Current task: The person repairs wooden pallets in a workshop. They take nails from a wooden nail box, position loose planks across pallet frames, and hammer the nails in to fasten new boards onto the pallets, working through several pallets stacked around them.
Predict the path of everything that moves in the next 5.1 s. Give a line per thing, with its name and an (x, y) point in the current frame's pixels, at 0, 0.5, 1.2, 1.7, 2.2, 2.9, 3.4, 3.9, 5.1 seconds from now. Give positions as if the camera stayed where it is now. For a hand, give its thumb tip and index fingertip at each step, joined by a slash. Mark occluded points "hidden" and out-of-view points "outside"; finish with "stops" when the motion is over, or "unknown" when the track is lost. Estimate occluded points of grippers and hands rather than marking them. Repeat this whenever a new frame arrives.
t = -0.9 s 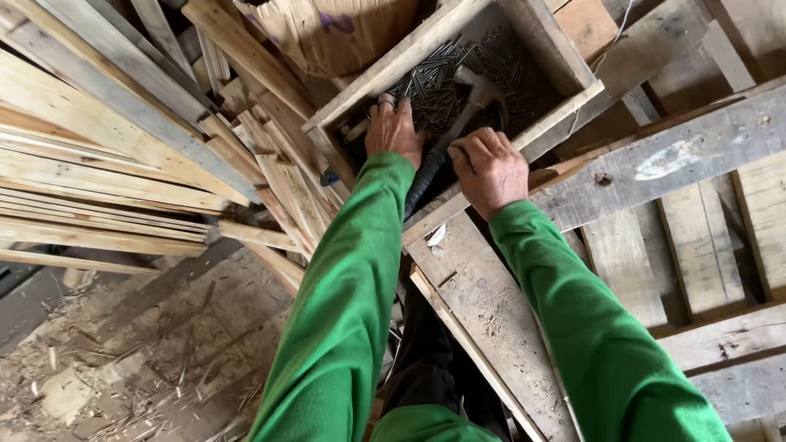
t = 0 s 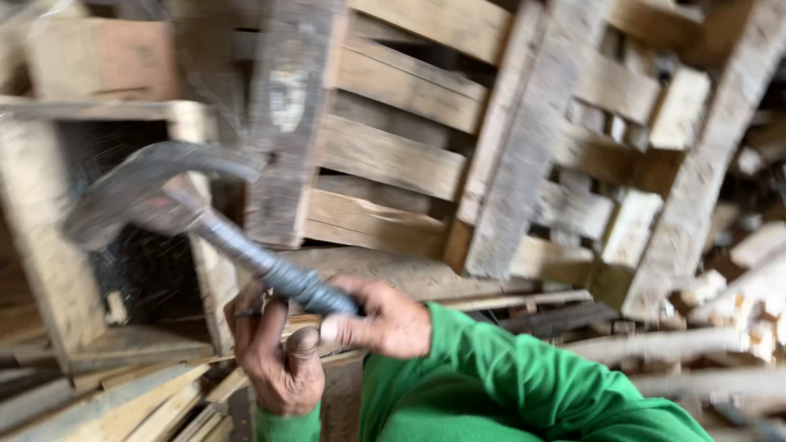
claw hammer with dark wrapped handle: (215, 231) (547, 265) (680, 291) (673, 287) (680, 292) (471, 269) (480, 248) (495, 211) (583, 217)
left hand: (279, 294)/(270, 266) (504, 147)/(500, 115) (489, 136)/(486, 105) stops
right hand: (329, 331)/(315, 307) (510, 319)/(517, 322) (607, 305)/(576, 299) (598, 297)/(569, 297) (622, 319)/(595, 312) (481, 307)/(478, 309) (485, 287)/(481, 296) (502, 251)/(497, 261) (561, 261)/(547, 268)

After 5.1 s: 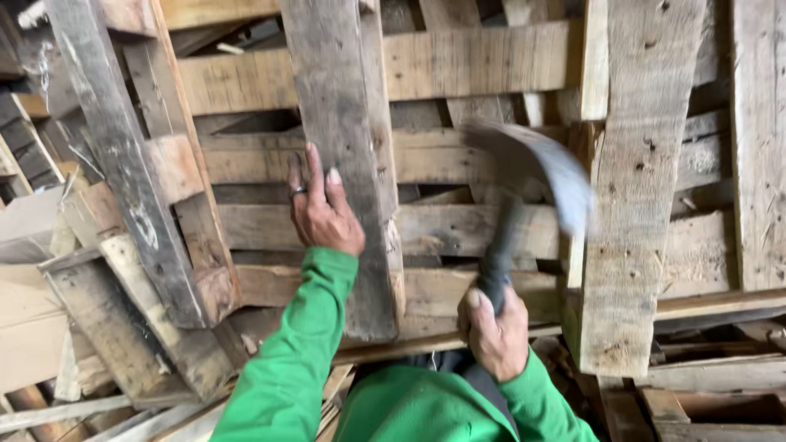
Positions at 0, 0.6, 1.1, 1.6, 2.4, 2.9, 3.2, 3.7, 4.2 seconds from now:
claw hammer with dark wrapped handle: (507, 227) (458, 212) (440, 186) (445, 176) (481, 239) (626, 371) (675, 376) (676, 385) (611, 357)
left hand: (332, 174)/(309, 142) (329, 174)/(305, 145) (335, 172)/(311, 138) (336, 171)/(312, 139) (341, 169)/(316, 139) (343, 173)/(317, 143) (354, 173)/(325, 142) (628, 112)/(581, 76) (592, 112)/(559, 125)
right hand: (470, 297)/(468, 302) (459, 271)/(459, 277) (449, 247)/(451, 264) (449, 229)/(452, 246) (460, 284)/(465, 270) (546, 408)/(539, 399) (621, 427)/(596, 427) (635, 441)/(619, 419) (615, 405)/(596, 408)

